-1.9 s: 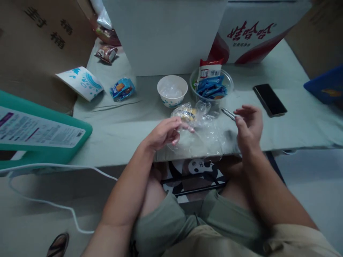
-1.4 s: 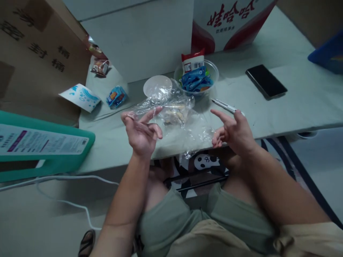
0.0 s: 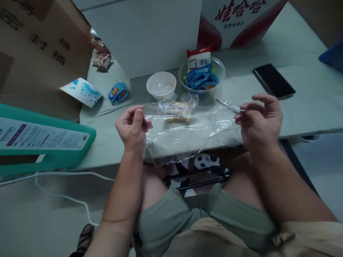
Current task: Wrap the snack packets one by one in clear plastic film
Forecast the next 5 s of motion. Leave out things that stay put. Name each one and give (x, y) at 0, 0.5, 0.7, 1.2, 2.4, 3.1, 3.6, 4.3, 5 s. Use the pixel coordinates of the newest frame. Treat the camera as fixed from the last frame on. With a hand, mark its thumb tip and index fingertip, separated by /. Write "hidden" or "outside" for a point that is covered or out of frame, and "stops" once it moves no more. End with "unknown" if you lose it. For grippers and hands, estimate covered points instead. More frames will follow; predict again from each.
clear plastic film: (190, 131) (193, 135) (193, 136) (196, 140) (192, 111) (198, 141) (194, 127) (194, 130) (154, 68)
left hand: (141, 107)/(140, 107) (154, 125)/(152, 126) (151, 137)/(148, 140) (159, 115)/(155, 120) (185, 134)/(176, 108) (196, 140)/(188, 124) (181, 127)/(179, 125) (197, 131)/(192, 120) (153, 81)/(150, 77)
right hand: (242, 108)/(248, 101) (230, 114)/(231, 111) (237, 127)/(239, 127) (226, 120)/(228, 111) (209, 123)/(210, 104) (210, 121)/(209, 119) (207, 123)/(204, 118) (196, 129)/(201, 128) (213, 108)/(209, 109)

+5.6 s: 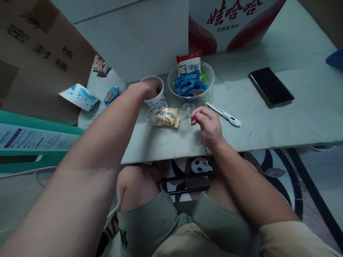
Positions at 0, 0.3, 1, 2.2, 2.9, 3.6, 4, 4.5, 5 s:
clear plastic film: (170, 115) (170, 115) (174, 126) (180, 115) (172, 115) (167, 110) (164, 107) (168, 108) (171, 109)
yellow snack packet: (167, 116) (167, 116) (175, 128) (177, 116) (169, 115) (165, 110) (162, 109) (166, 108) (168, 110)
white utility knife: (225, 115) (225, 115) (225, 115) (225, 115) (220, 114) (185, 122) (206, 119) (208, 121) (208, 121)
right hand: (194, 113)/(191, 119) (195, 113)/(196, 109) (176, 132)/(175, 133) (184, 119)/(196, 117) (222, 118)/(224, 114) (189, 128)/(190, 126) (207, 122)/(208, 119) (254, 94)/(278, 78) (252, 85)/(277, 75)

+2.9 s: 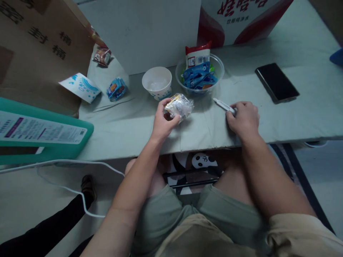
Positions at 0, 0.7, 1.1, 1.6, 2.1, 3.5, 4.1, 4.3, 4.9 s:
clear plastic film: (180, 107) (176, 103) (172, 99) (177, 100) (180, 101) (181, 115) (179, 124) (179, 128) (177, 127)
yellow snack packet: (177, 107) (172, 103) (170, 101) (175, 99) (177, 101) (181, 116) (182, 120) (182, 120) (185, 124)
white utility knife: (227, 108) (194, 115) (213, 113) (215, 115) stops
left hand: (180, 116)/(172, 101) (174, 110)/(161, 99) (170, 104)/(159, 96) (175, 106)/(161, 98) (177, 108)/(164, 99) (151, 109)/(147, 104) (151, 117)/(151, 119) (158, 117)/(154, 111) (165, 123)/(159, 128)
right hand: (228, 112)/(230, 109) (197, 121)/(197, 119) (214, 116)/(214, 112) (259, 89)/(284, 74) (259, 80)/(283, 71) (225, 106)/(216, 103) (199, 142)/(188, 141) (192, 146)/(182, 139) (194, 137)/(183, 133)

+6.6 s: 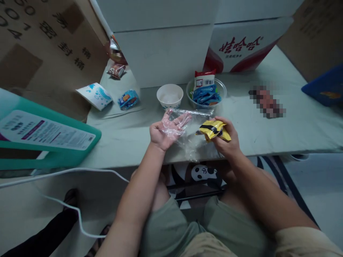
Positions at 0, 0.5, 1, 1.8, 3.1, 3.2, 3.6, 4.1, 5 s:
clear plastic film: (185, 130) (187, 126) (189, 125) (185, 126) (192, 135) (191, 137) (191, 136) (192, 133) (176, 132)
yellow snack packet: (214, 129) (242, 79) (248, 53) (191, 91) stops
yellow snack packet: (216, 134) (240, 88) (224, 89) stops
left hand: (166, 129)/(174, 111) (166, 122)/(172, 109) (170, 122)/(176, 110) (163, 122)/(171, 107) (168, 115)/(167, 118) (168, 115)/(167, 118) (164, 122)/(159, 120) (154, 115)/(155, 122) (163, 128)/(158, 112)
right hand: (205, 137)/(213, 121) (238, 86)/(232, 72) (234, 67)/(234, 52) (190, 88)/(190, 85) (216, 122)/(219, 115) (209, 127)/(212, 125) (216, 122)/(214, 119) (227, 121)/(231, 122) (203, 141)/(196, 130)

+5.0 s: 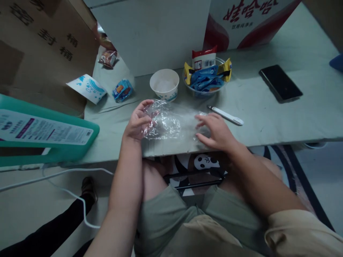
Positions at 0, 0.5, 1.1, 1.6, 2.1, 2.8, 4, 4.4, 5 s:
clear plastic film: (170, 125) (169, 133) (181, 122) (188, 122) (192, 131) (193, 119) (198, 113) (197, 119) (172, 72)
left hand: (155, 121)/(150, 104) (149, 117)/(148, 106) (154, 95)/(171, 110) (179, 116)/(178, 110) (182, 121)/(180, 120) (183, 118)/(180, 106) (173, 111)/(169, 110) (199, 119)/(196, 112) (157, 105)/(157, 106)
right hand: (200, 133)/(193, 122) (197, 153)/(190, 150) (196, 127)/(195, 127) (201, 121)/(195, 114) (204, 119)/(202, 121) (202, 120)/(206, 103) (203, 120)/(207, 119) (202, 120)/(201, 117) (171, 70)/(174, 64)

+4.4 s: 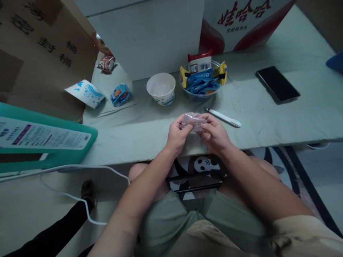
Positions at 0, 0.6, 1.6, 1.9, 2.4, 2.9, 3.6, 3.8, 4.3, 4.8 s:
clear plastic film: (193, 122) (168, 76) hidden hidden hidden hidden hidden hidden hidden hidden
white utility knife: (223, 118) (223, 118) (223, 118) (223, 118) (223, 118) (223, 118) (199, 112) (196, 119) (220, 113) (225, 117)
bundle of blue snack packets: (121, 95) (121, 95) (121, 95) (121, 100) (157, 137) (186, 118) (184, 114) (182, 115) (171, 115) (186, 130)
clear plastic film: hidden hidden (94, 100) (101, 103) (138, 137) (180, 115) (187, 110) (184, 112) (173, 112) (180, 127)
left hand: (195, 122)/(193, 115) (153, 109)/(154, 110) (119, 109)/(120, 113) (113, 113)/(115, 118) (98, 118)/(114, 127) (183, 120)/(181, 109) (182, 118)/(174, 109) (179, 116)/(171, 110) (173, 118)/(168, 110) (173, 122)/(170, 121)
right hand: (199, 123)/(198, 120) (166, 73)/(170, 68) (145, 85)/(149, 80) (125, 104)/(110, 98) (159, 139)/(151, 132) (194, 120)/(194, 113) (201, 118)/(196, 120) (197, 124)/(195, 129) (222, 117)/(222, 113) (198, 134)/(183, 128)

